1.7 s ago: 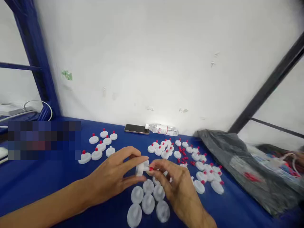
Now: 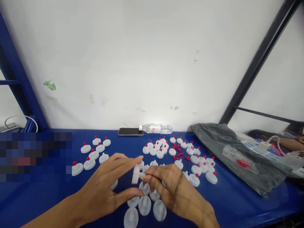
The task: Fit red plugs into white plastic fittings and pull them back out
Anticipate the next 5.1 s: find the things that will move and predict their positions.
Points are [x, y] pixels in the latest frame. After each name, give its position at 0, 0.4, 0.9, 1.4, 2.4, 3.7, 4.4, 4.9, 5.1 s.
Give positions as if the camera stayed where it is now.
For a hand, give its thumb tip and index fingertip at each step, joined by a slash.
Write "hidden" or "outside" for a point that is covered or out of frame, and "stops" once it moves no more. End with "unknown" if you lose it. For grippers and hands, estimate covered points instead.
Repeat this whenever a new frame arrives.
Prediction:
white plastic fitting: [137, 175] [191, 154] hidden hidden hidden hidden hidden hidden hidden
white plastic fitting: [114, 184] [114, 184] [121, 172] [126, 171] [126, 173] hidden [134, 171] [134, 180] [134, 179]
small red plug: [178, 161] [192, 150] hidden hidden hidden hidden hidden hidden hidden
small red plug: hidden hidden hidden hidden hidden [178, 147] [162, 161] [147, 174] [149, 172]
right hand: [145, 176]/[142, 183] [194, 152]/[189, 152] [192, 151]/[187, 155] [191, 156]/[187, 160] [187, 164]/[184, 166] [180, 148]/[177, 149] [146, 171]/[142, 170] [142, 176]/[141, 177] [146, 172]/[144, 177]

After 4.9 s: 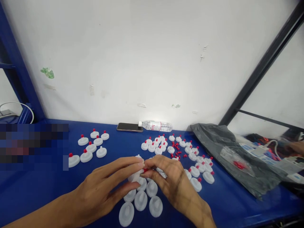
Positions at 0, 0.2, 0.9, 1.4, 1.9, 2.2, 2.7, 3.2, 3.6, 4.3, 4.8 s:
white plastic fitting: [135, 175] [137, 174] [134, 174] [134, 174] [142, 165] [182, 149] [189, 150] hidden hidden hidden hidden
white plastic fitting: [138, 160] [138, 160] [138, 160] [138, 160] [138, 160] [138, 160] [138, 160] [137, 159] [131, 162] [128, 161] [131, 165]
small red plug: [145, 170] [148, 168] hidden hidden hidden [185, 148] hidden hidden hidden hidden hidden
left hand: [131, 184]/[143, 165] [132, 185]/[143, 165] [131, 182]/[139, 162] [135, 184]/[141, 161] [134, 178]/[140, 157] [130, 168]/[141, 155] [124, 168]/[135, 156] [127, 176]/[143, 161] [124, 168]/[138, 161] [128, 164]/[135, 153] [133, 170]/[140, 159]
right hand: [141, 171]/[139, 172] [144, 167]/[143, 172] [146, 167]/[140, 179] [148, 172]/[138, 176] [156, 160]/[149, 168] [187, 151]/[186, 154] [190, 151]/[185, 153] [189, 155]/[182, 155] [188, 159]/[181, 158] [190, 152]/[184, 156] [166, 152]/[161, 153]

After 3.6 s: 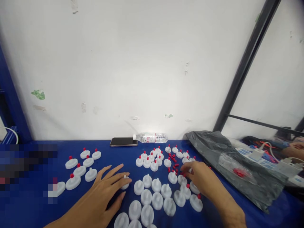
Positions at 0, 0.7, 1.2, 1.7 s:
white plastic fitting: [124, 183] [121, 182] [123, 187] [124, 192]
left hand: [117, 192]/[132, 181] [121, 185]/[129, 172] [127, 193]/[134, 179] [131, 201]/[133, 183]
right hand: [187, 172]/[180, 172] [188, 165]/[182, 169] [160, 168]/[156, 169] [137, 189]/[132, 190]

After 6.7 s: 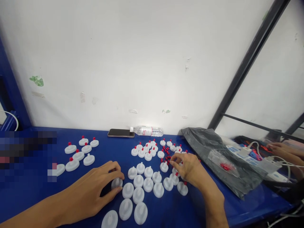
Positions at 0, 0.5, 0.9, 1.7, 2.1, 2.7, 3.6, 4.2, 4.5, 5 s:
white plastic fitting: [117, 184] [116, 180] [115, 177] [117, 178] [114, 178] [127, 171] [178, 154] hidden hidden hidden
white plastic fitting: [128, 191] [128, 191] [128, 191] [128, 191] [128, 191] [128, 191] [123, 189] [122, 185] [120, 181] [119, 180]
right hand: [172, 161]/[170, 164] [173, 168]/[167, 164] [172, 161]/[167, 160] [122, 178]/[122, 177] [124, 176]/[129, 188] [136, 171]/[141, 184] [178, 155]/[179, 165] [176, 151]/[173, 154] [167, 155]/[171, 155] [159, 160]/[157, 162]

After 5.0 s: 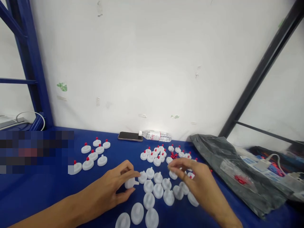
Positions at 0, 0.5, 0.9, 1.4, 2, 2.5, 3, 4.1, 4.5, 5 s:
white plastic fitting: [131, 182] [132, 184] [130, 183] [128, 195] [129, 195] [129, 187] [127, 169] hidden hidden hidden
white plastic fitting: [169, 197] [169, 197] [169, 197] [169, 197] [169, 197] [169, 197] [169, 197] [133, 182] [134, 181] [134, 180]
small red plug: hidden [143, 182] [142, 185] [140, 189] [139, 190] [133, 175] [130, 166] hidden hidden hidden
left hand: [128, 184]/[142, 176] [135, 188]/[141, 181] [133, 194]/[136, 174] [129, 209]/[136, 190] [129, 211]/[136, 187] [136, 199]/[137, 179] [128, 171]/[131, 167] [136, 188]/[142, 175] [136, 187]/[140, 178] [135, 186]/[142, 176]
right hand: [170, 165]/[168, 168] [140, 184]/[140, 182] [138, 186]/[136, 190] [136, 198]/[137, 208] [142, 190]/[136, 208] [141, 185]/[138, 198] [168, 166]/[165, 168] [159, 168]/[153, 164] [183, 155]/[178, 156] [180, 153]/[177, 158]

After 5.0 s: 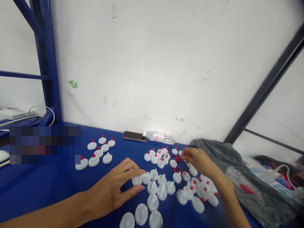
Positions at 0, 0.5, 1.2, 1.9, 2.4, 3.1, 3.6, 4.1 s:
white plastic fitting: [137, 180] [139, 181] [135, 181] [182, 150] hidden hidden hidden hidden
white plastic fitting: [127, 221] [127, 221] [127, 221] [127, 221] [128, 202] [135, 188] [136, 184] [137, 181]
left hand: [140, 186]/[148, 177] [140, 189]/[145, 179] [137, 189]/[145, 171] [134, 201]/[145, 182] [128, 200]/[129, 201] [133, 187]/[136, 187] [133, 184]/[143, 179] [139, 188]/[139, 181]
right hand: [185, 156]/[181, 161] [150, 180]/[147, 177] [150, 179]/[143, 191] [186, 150]/[195, 167] unknown

